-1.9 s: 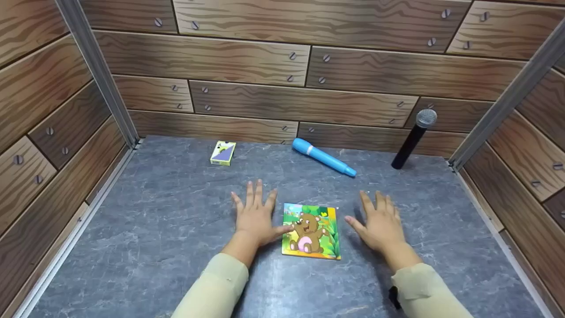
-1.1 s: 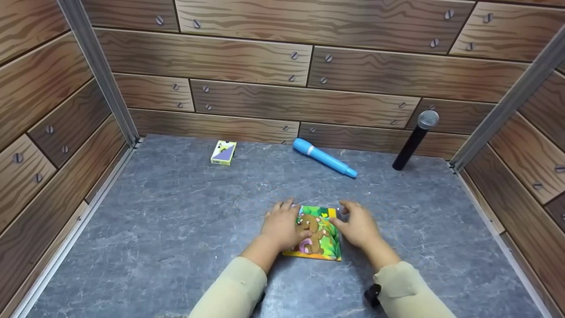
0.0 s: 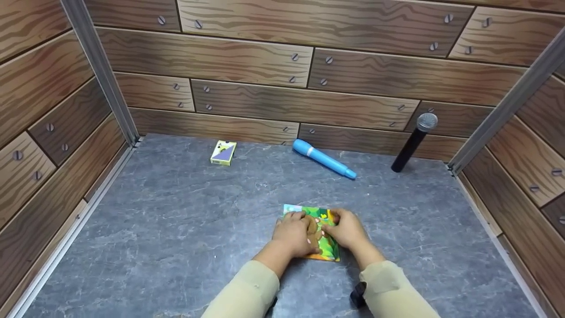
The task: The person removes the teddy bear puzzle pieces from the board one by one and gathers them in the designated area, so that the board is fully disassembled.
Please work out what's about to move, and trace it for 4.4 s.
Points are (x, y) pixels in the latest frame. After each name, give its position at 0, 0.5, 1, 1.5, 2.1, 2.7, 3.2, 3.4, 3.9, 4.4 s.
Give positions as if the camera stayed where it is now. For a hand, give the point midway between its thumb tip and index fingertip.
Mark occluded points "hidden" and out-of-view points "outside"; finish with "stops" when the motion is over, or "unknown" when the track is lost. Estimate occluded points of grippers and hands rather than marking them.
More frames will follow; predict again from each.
green puzzle piece with yellow flower: (325, 216) (325, 216) (326, 216) (326, 216) (325, 215) (325, 216) (332, 216) (337, 214) (351, 209) (353, 212)
right hand: (334, 220) (334, 221) (334, 223) (334, 223) (335, 222) (337, 220) (344, 219) (350, 216) (362, 212) (365, 216)

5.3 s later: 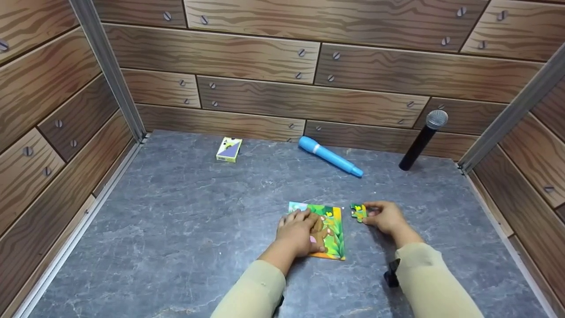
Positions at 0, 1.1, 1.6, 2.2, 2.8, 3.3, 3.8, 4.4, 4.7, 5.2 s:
right hand: (370, 215) (370, 215) (370, 215) (369, 215) (370, 214) (371, 212) (353, 204) (330, 216) stops

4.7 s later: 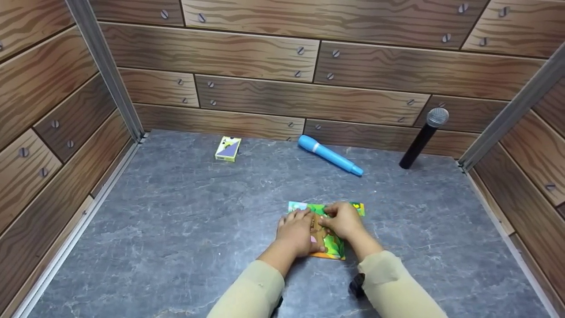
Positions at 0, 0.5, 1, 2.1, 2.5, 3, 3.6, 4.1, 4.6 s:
green and brown bear-head puzzle piece: (316, 211) (316, 211) (315, 212) (316, 212) (314, 212) (318, 212) (339, 202) (360, 198) (377, 201)
right hand: (329, 218) (329, 219) (328, 220) (329, 221) (329, 217) (332, 215) (354, 206) (372, 204) (389, 206)

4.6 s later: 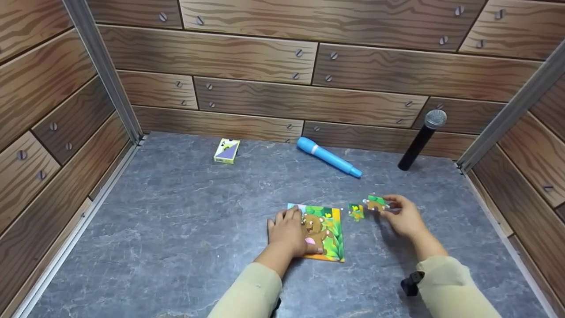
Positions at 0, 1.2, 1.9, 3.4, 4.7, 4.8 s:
green and brown bear-head puzzle piece: (376, 203) (385, 211) stops
right hand: (388, 208) (398, 214) (397, 215) (397, 209) (329, 211) (325, 212)

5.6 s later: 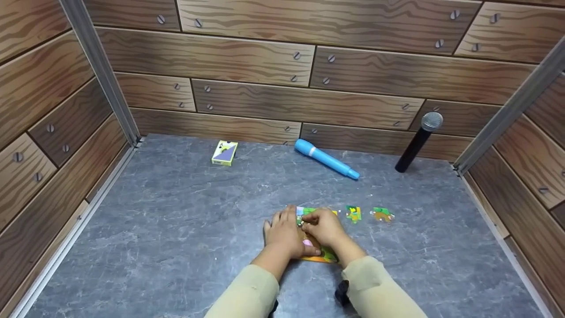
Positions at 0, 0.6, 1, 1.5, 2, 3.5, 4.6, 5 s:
light blue and green puzzle piece: (300, 214) (298, 215) (298, 215) (297, 215) (298, 213) (364, 202) (404, 209) (407, 214)
right hand: (310, 225) (310, 226) (311, 226) (311, 225) (314, 220) (378, 210) (417, 217) (420, 222)

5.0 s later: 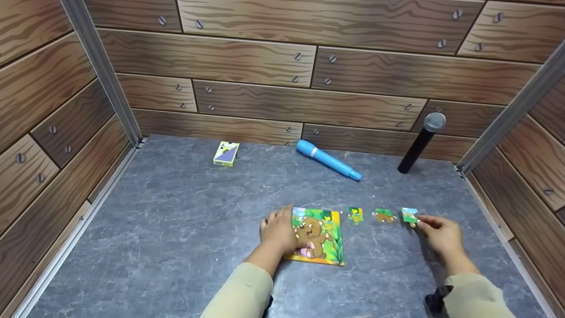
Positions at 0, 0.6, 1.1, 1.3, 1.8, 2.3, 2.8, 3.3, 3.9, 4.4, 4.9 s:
left hand: (310, 225) (310, 224) (310, 225) (309, 224) (309, 224) (310, 225) (310, 226) (310, 226) (316, 235) (314, 229) (310, 227)
right hand: (423, 223) (422, 223) (421, 223) (421, 224) (421, 223) (422, 222) (431, 216) (419, 211) (381, 219) (354, 226) (341, 235)

